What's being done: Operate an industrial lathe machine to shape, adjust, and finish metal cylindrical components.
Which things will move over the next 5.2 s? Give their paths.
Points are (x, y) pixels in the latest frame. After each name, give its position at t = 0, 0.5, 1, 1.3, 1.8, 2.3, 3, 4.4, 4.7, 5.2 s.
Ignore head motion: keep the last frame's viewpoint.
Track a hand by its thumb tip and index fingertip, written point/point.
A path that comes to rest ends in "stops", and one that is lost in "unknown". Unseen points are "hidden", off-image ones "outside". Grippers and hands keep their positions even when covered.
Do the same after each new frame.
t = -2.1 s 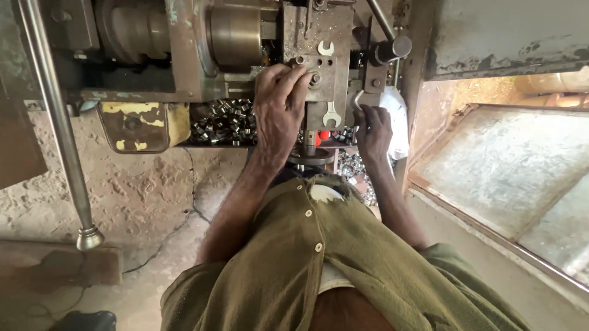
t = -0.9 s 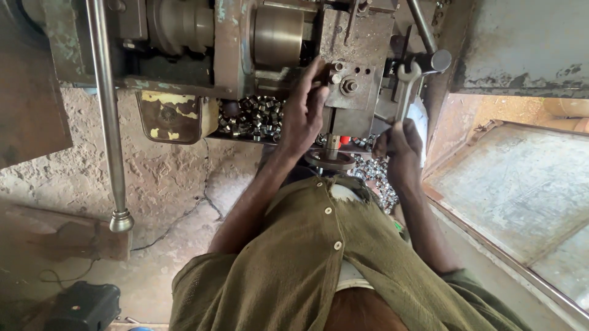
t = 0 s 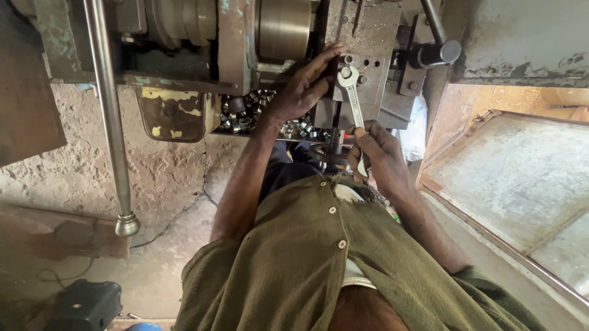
open-ended steel wrench: (356, 118) (339, 116) (313, 113) (309, 111) (307, 109) (405, 144) hidden hidden hidden hidden
long steel lever with knob: (109, 106) (109, 106) (109, 106) (109, 106) (109, 106) (109, 106) (109, 106) (123, 91) (135, 86) (132, 99)
dark feed lever with round hub: (433, 18) (433, 18) (433, 18) (433, 18) (433, 18) (433, 18) (433, 18) (433, 18) outside (511, 15)
left hand: (328, 82)/(340, 48) (329, 84)/(337, 47) (326, 85)/(333, 55) (333, 86)/(336, 56) (301, 71)/(311, 52) (322, 69)/(319, 39) (110, 179)/(81, 170) (140, 158)/(145, 170) (157, 160)/(144, 166) (154, 159)/(142, 161)
right hand: (358, 130)/(349, 136) (334, 117)/(329, 146) (282, 118)/(292, 134) (276, 108)/(280, 128) (288, 105)/(281, 134) (390, 140)/(389, 140) (447, 96)/(453, 92) outside outside outside

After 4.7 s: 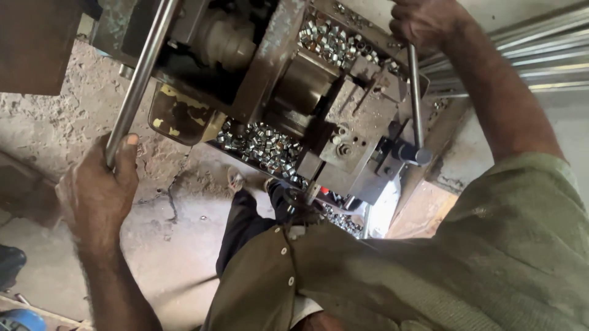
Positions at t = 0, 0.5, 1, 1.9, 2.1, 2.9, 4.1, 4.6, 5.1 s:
long steel lever with knob: (142, 74) (134, 83) (98, 57) (80, 19) (55, 4) hidden hidden (80, 27) (80, 27)
dark feed lever with round hub: (415, 87) (477, 133) (422, 182) (369, 160) (367, 151) (316, 134) hidden (298, 154) (349, 172)
left hand: (132, 144)/(116, 144) (130, 142)/(117, 140) (98, 128)/(97, 115) (87, 104)/(58, 58) (68, 106)/(42, 64) (243, 173)/(261, 153) outside (302, 329)/(320, 308) (103, 155)/(124, 160)
right hand: (408, 29)/(410, 24) (525, 116)/(527, 119) (433, 213)/(442, 226) (362, 195)/(360, 207) (354, 186)/(357, 204) (314, 173)/(318, 163) (279, 183)/(285, 176) (295, 195)/(303, 192) (330, 188)/(339, 205)

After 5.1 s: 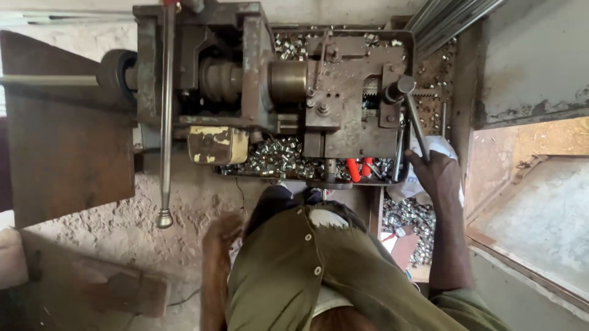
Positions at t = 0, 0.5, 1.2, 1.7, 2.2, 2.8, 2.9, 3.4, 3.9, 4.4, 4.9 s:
long steel lever with knob: (167, 115) (139, 139) (140, 131) (142, 129) (141, 122) (131, 122) (124, 123) (124, 137) (122, 135) (122, 125) (130, 136)
dark feed lever with round hub: (417, 129) (420, 107) (427, 105) (424, 103) (423, 101) (426, 99) (428, 98) (429, 101) (447, 119) stops
round metal handwheel: (329, 183) (329, 183) (329, 183) (329, 183) (329, 183) (329, 183) (329, 183) (329, 183) (346, 173) (358, 178) (355, 175)
left hand: (224, 220)/(238, 218) (133, 242)/(137, 213) (154, 231)/(133, 224) (168, 229)/(154, 222) (169, 230)/(173, 224) (148, 221)/(155, 221) (120, 232)/(104, 225) (78, 261)/(97, 248) (71, 271)/(74, 251) (75, 277)/(76, 250) (76, 273)/(78, 252)
right hand: (407, 153)/(426, 164) (414, 135)/(436, 141) (426, 125)/(441, 132) (425, 126)/(439, 136) (424, 123)/(437, 131) (427, 123)/(440, 130) (428, 122)/(441, 131) (424, 124)/(445, 119) (352, 194)/(361, 172) (345, 187)/(341, 184) (375, 197)/(368, 203)

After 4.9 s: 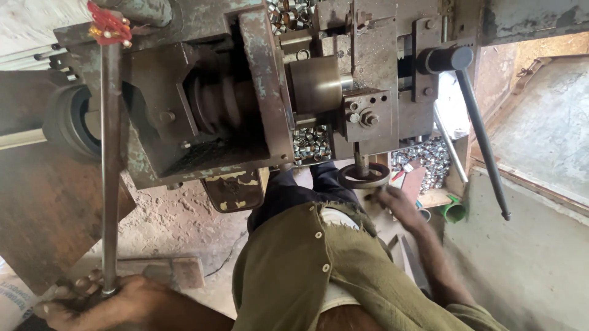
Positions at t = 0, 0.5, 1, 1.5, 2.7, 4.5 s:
left hand: (58, 324)/(52, 293) (51, 320)/(69, 286) (56, 320)/(74, 287) (57, 313)/(64, 284) (48, 311)/(67, 291) unknown
right hand: (380, 193)/(371, 197) (340, 187)/(339, 185) (387, 180)/(381, 184) (348, 189)/(343, 174) (391, 177)/(375, 186) (373, 177)/(363, 188)

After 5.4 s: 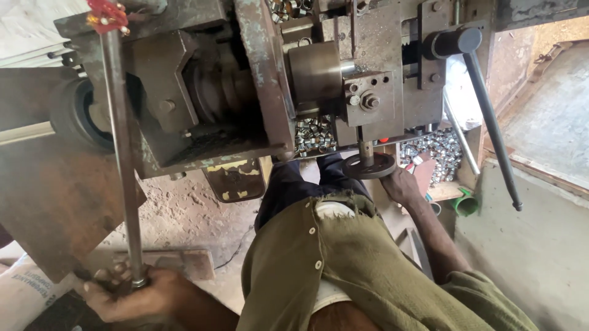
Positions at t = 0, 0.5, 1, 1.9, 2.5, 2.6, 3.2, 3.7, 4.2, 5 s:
long steel lever with knob: (124, 161) (116, 157) (122, 163) (120, 163) (123, 160) (126, 162) (123, 159) (114, 161) (117, 161) (109, 160)
left hand: (104, 274)/(82, 283) (56, 298)/(82, 281) (65, 300)/(89, 281) (69, 300)/(87, 287) (72, 298)/(93, 283) (72, 297)/(90, 281) (81, 304)/(79, 277) (55, 297)/(80, 283) (83, 294)/(73, 284) (63, 304)/(73, 282)
right hand: (380, 172)/(382, 166) (380, 180)/(374, 176) (397, 173)/(381, 185) (419, 164)/(393, 185) (390, 171)/(379, 184) (358, 176)/(358, 177) (365, 173)/(358, 173) (377, 183)/(371, 185) (404, 168)/(382, 180) (416, 160)/(392, 182)

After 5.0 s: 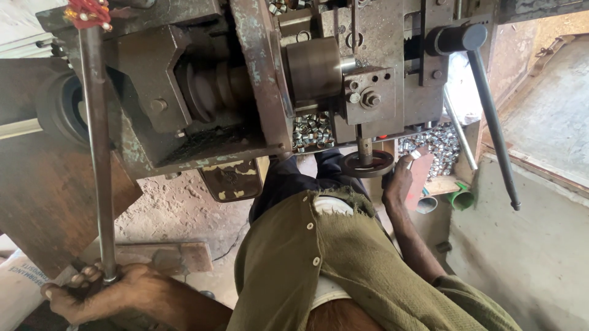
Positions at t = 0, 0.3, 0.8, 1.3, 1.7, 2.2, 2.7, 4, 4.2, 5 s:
left hand: (54, 304)/(64, 282) (52, 296)/(65, 281) (50, 295)/(71, 283) (63, 299)/(68, 282) (48, 298)/(67, 286) (54, 296)/(71, 282) (55, 299)/(60, 279) (59, 302)/(61, 282) (70, 298)/(72, 282) (52, 299)/(64, 284)
right hand: (413, 157)/(388, 178) (413, 155)/(390, 175) (343, 166)/(347, 164) (362, 170)/(355, 163) (366, 179)/(360, 183) (380, 174)/(368, 180) (413, 161)/(389, 181) (363, 189)/(354, 186) (353, 177)/(352, 172) (365, 178)/(360, 177)

